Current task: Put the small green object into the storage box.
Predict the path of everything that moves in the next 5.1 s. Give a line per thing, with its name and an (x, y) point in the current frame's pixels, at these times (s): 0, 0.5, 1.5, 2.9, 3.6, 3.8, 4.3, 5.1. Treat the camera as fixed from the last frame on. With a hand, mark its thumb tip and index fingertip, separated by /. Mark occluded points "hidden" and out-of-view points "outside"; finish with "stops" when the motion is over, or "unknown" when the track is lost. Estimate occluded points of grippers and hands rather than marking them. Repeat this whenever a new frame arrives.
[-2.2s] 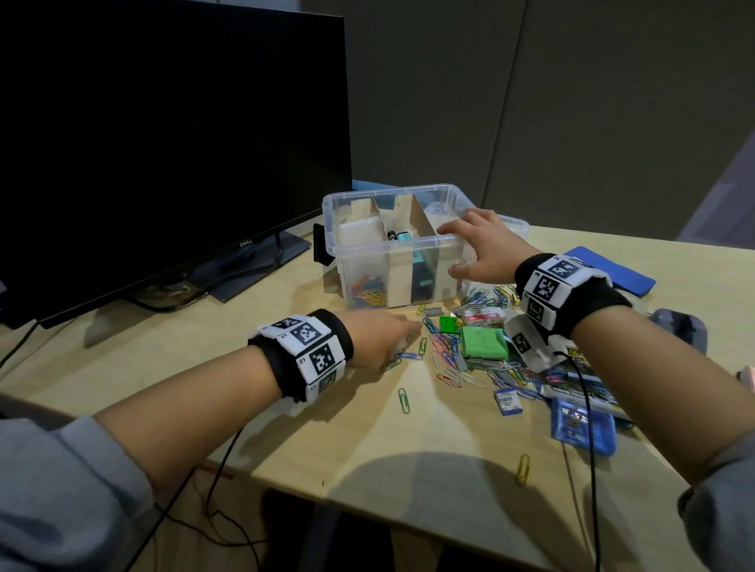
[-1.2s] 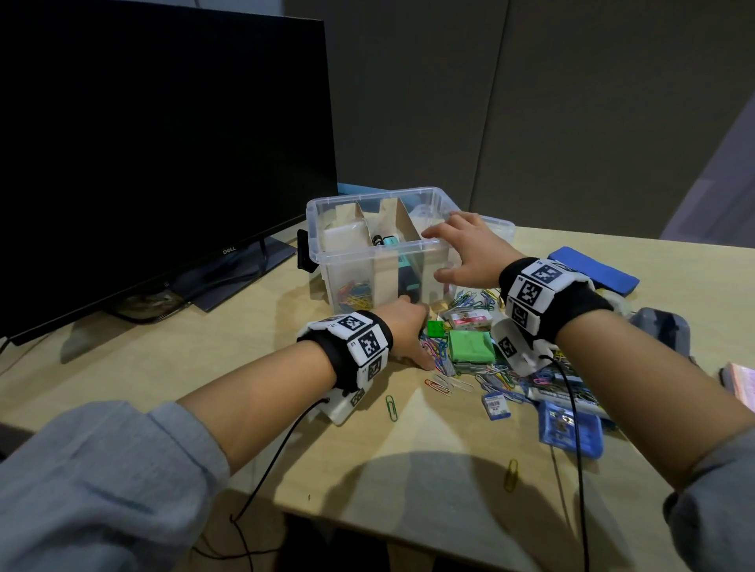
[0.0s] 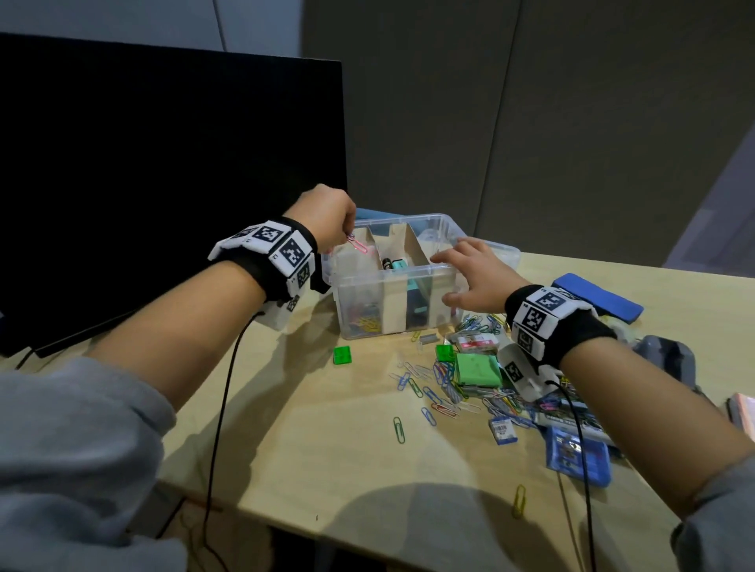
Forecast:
bunch of colored paper clips: hidden hidden (430, 367) (424, 370) (374, 247) (361, 250) hidden hidden
left hand: (342, 231)/(349, 234) (369, 262)/(372, 251) (433, 386)/(424, 358) (416, 365)/(416, 364) (373, 248)/(370, 248) (354, 254)/(352, 253) (385, 251)/(384, 240) (415, 427)/(415, 356)

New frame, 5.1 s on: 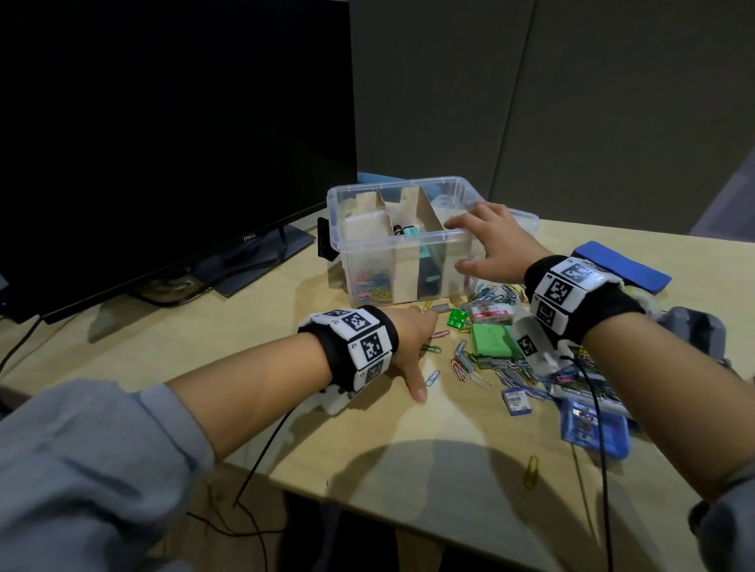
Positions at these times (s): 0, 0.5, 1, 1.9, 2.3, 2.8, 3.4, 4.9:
bunch of colored paper clips: (433, 349) (433, 349) (434, 356) (434, 348) (436, 354) (434, 286) hidden hidden
left hand: (425, 397)/(426, 326) (435, 382)/(433, 319) (421, 354)/(431, 343) (421, 371)/(438, 334) (427, 361)/(433, 346) (428, 292)/(432, 280) (381, 227)/(382, 224) (458, 355)/(469, 359)

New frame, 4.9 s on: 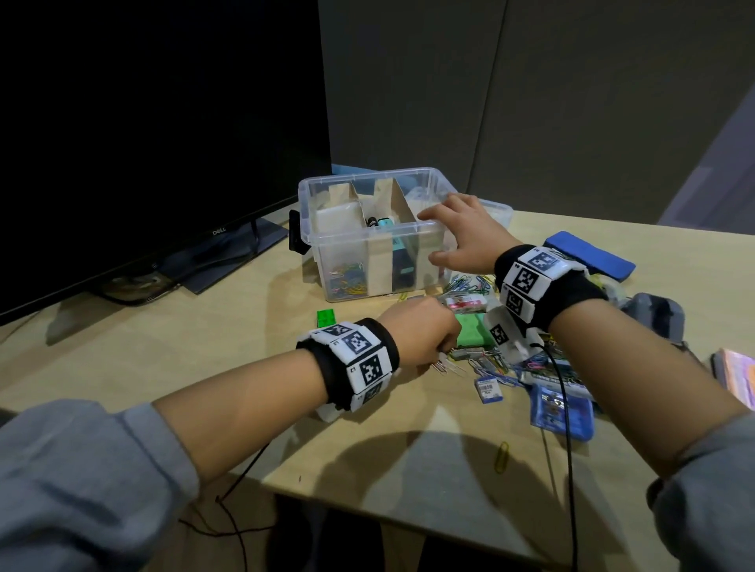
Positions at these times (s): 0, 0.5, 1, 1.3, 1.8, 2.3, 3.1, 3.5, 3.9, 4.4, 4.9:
bunch of colored paper clips: hidden hidden hidden hidden hidden hidden (443, 354) (443, 354) (444, 348) (451, 343) (426, 325)
left hand: (432, 346)/(442, 349) (394, 304)/(401, 308) (435, 392)/(418, 343) (454, 374)/(434, 317) (433, 358)/(434, 347) (426, 340)/(427, 335) (359, 203)/(356, 208) (388, 397)/(424, 382) (453, 372)/(434, 333) (446, 356)/(448, 343) (427, 332)/(428, 324)

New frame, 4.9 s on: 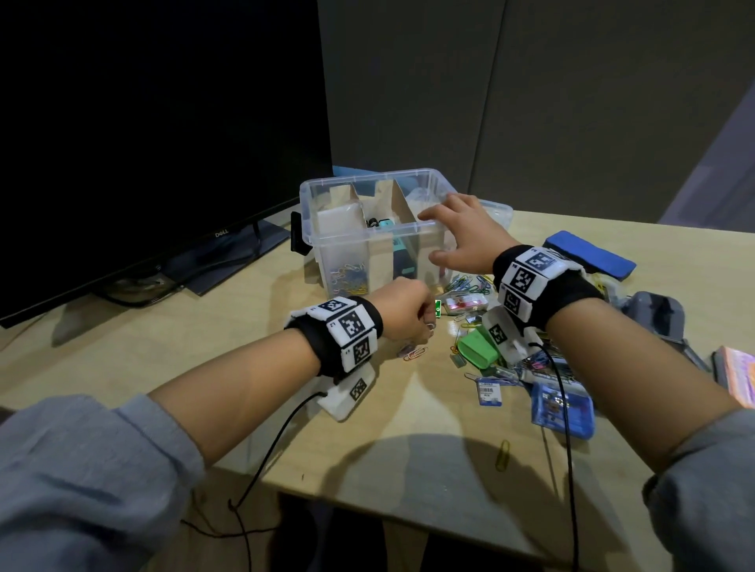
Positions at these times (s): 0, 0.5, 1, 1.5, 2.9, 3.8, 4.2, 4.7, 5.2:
bunch of colored paper clips: (427, 324) (351, 198) hidden hidden hidden hidden hidden hidden hidden
bunch of colored paper clips: (412, 351) (412, 351) (412, 351) (412, 351) (416, 350) (427, 344) (395, 288) (355, 217) hidden
left hand: (429, 331)/(429, 323) (359, 200)/(355, 195) (405, 247)/(402, 250) (400, 327)/(414, 276) (421, 372)/(407, 337) (425, 349)/(422, 343) (407, 281)/(404, 280) (353, 216)/(346, 213) (391, 237)/(391, 237)

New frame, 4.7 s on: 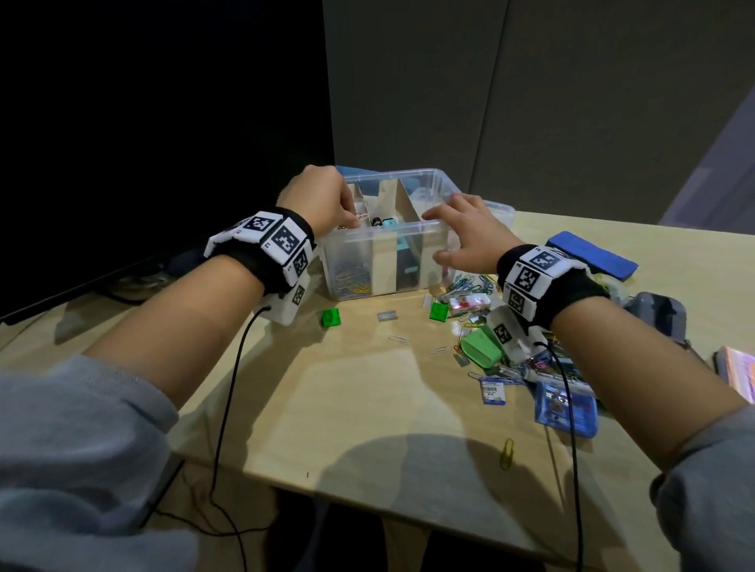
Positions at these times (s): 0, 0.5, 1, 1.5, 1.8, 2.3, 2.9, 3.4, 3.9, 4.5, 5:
small clear hinged box: hidden hidden hidden hidden hidden hidden hidden (542, 301) (542, 301) (492, 273) (424, 304)
left hand: (357, 216)/(351, 213) (396, 237)/(396, 237) (398, 333)/(402, 333) (445, 350)/(446, 338) (442, 344)/(436, 344) (425, 278)/(430, 273) (383, 203)/(375, 198) (451, 254)/(467, 218) (478, 319)/(494, 301) (501, 300)/(479, 259) (401, 316)/(412, 258)
right hand: (435, 254)/(427, 212) (435, 254)/(426, 213) (433, 254)/(426, 213) (434, 254)/(426, 214) (434, 254)/(427, 213) (434, 254)/(426, 214) (435, 255)/(426, 212) (538, 254)/(521, 219) (545, 263)/(567, 274) (505, 270)/(499, 252) (466, 327)/(439, 283)

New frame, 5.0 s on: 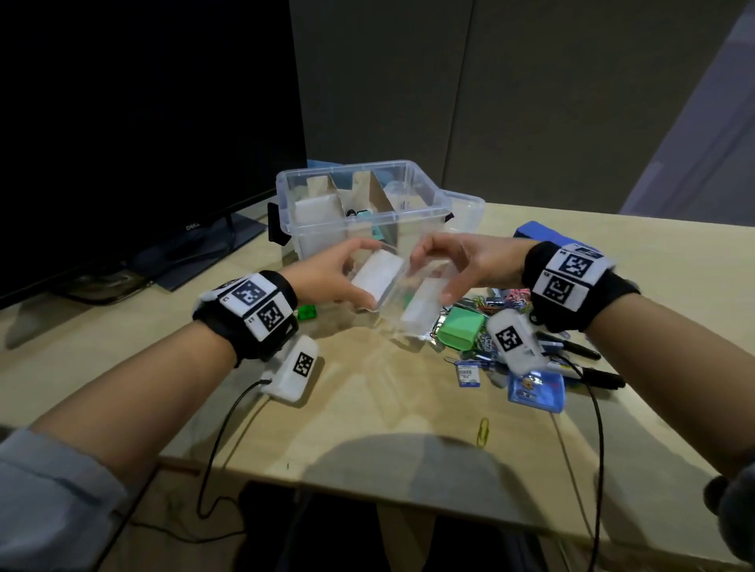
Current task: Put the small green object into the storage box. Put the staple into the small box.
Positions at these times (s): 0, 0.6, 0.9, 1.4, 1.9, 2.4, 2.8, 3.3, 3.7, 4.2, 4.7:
small clear hinged box: (399, 292) (381, 319) (376, 299) (383, 303) (377, 299) (377, 301) (376, 301) (373, 317) stops
strip of metal staples: hidden hidden hidden hidden hidden (420, 284) (421, 275) (404, 271) (396, 271) (391, 268) (376, 264)
left hand: (377, 305)/(386, 247) (375, 279)/(385, 258) (390, 357)/(405, 326) (371, 340)/(378, 338) (357, 342)/(368, 341) (359, 342)/(369, 339) (360, 342)/(370, 339) (401, 283)/(391, 259) (392, 281)/(385, 263) (386, 282)/(380, 268) (374, 276)/(368, 267)
right hand: (440, 312)/(413, 271) (462, 303)/(481, 294) (457, 306)/(475, 298) (463, 296)/(465, 289) (428, 281)/(423, 279) (435, 289)/(438, 285) (433, 278)/(438, 276) (413, 280)/(402, 272) (407, 284)/(389, 271) (402, 278)/(392, 265) (394, 272)/(379, 256)

